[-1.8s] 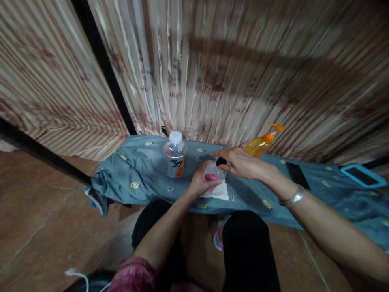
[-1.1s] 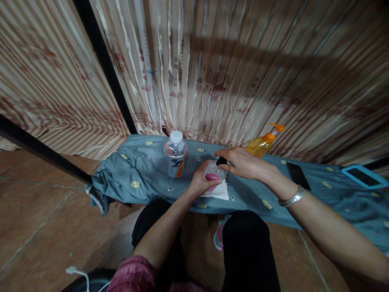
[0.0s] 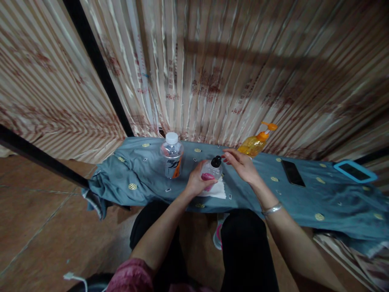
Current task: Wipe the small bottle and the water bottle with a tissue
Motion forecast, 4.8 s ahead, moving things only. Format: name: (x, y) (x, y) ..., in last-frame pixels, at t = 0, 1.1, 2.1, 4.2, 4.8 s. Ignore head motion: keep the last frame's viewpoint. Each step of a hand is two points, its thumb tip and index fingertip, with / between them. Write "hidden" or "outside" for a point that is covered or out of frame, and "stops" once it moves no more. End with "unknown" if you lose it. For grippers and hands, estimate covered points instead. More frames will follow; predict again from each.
white tissue: (217, 190) (224, 177) (220, 175) hidden (216, 173)
left hand: (217, 182)/(208, 161) (218, 178)/(210, 162) (214, 178)/(208, 159) (209, 182)/(208, 164) (212, 185)/(209, 164)
right hand: (224, 155)/(218, 153) (222, 168)/(223, 171) (221, 166)/(210, 167) unknown

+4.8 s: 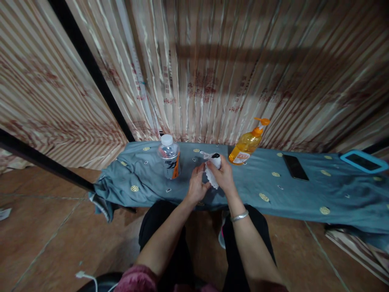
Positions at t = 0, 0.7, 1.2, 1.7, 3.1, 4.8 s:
small clear bottle with black cap and pink label: (209, 171) (213, 170) (213, 170) (213, 170) (209, 171) (201, 160)
white tissue: (211, 171) (222, 175) (222, 175) hidden (220, 171) (204, 181)
left hand: (210, 183)/(206, 163) (212, 185)/(204, 163) (211, 185)/(206, 165) (214, 184)/(209, 164) (211, 183)/(207, 164) (204, 167)/(198, 158)
right hand: (209, 161)/(210, 160) (221, 170)/(210, 171) (222, 172)/(212, 171) unknown

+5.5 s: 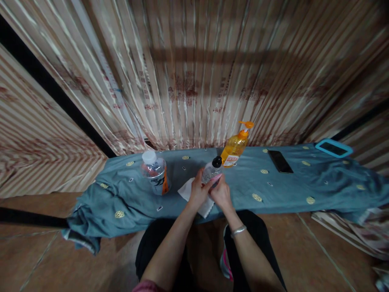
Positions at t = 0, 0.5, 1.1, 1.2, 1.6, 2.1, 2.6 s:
small clear bottle with black cap and pink label: (211, 173) (234, 167) stops
water bottle with white cap and orange label: (156, 174) (156, 174) (156, 174) (156, 174) (156, 174) (155, 174) (178, 174)
white tissue: (194, 197) (194, 197) (194, 197) (194, 197) (194, 197) (193, 209) (202, 195)
left hand: (214, 180)/(207, 169) (214, 189)/(207, 173) (199, 188)/(195, 174) (198, 188)/(194, 174) (184, 189)/(183, 182) (164, 181)/(139, 171) (184, 183)/(173, 172)
right hand: (208, 184)/(215, 176) (224, 175)/(237, 171) (226, 171)/(241, 167) (225, 171)/(242, 166) (214, 190)/(221, 184) (201, 198)/(201, 195) (204, 181)/(201, 176)

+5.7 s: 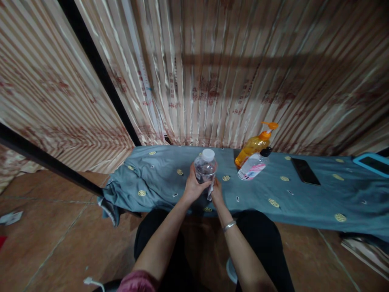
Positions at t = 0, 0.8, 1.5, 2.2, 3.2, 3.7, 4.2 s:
water bottle with white cap and orange label: (205, 169) (206, 169) (200, 169) (187, 164) (179, 161) (180, 160) (173, 159)
white tissue: (211, 189) (211, 188) (211, 185) hidden (217, 184) (205, 167) (206, 187)
left hand: (210, 182)/(198, 162) (207, 184)/(197, 163) (207, 182)/(197, 170) (197, 172)/(186, 165) (188, 172)/(176, 163) (188, 171)/(176, 161) (183, 169)/(171, 160)

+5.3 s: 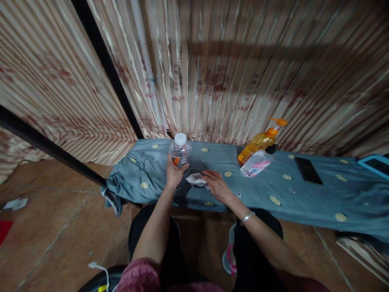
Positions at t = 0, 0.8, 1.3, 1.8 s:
white tissue: (196, 179) (207, 180) stops
right hand: (209, 181)/(199, 178) (212, 196)/(211, 182) (212, 193)/(214, 180) (211, 192)/(213, 178)

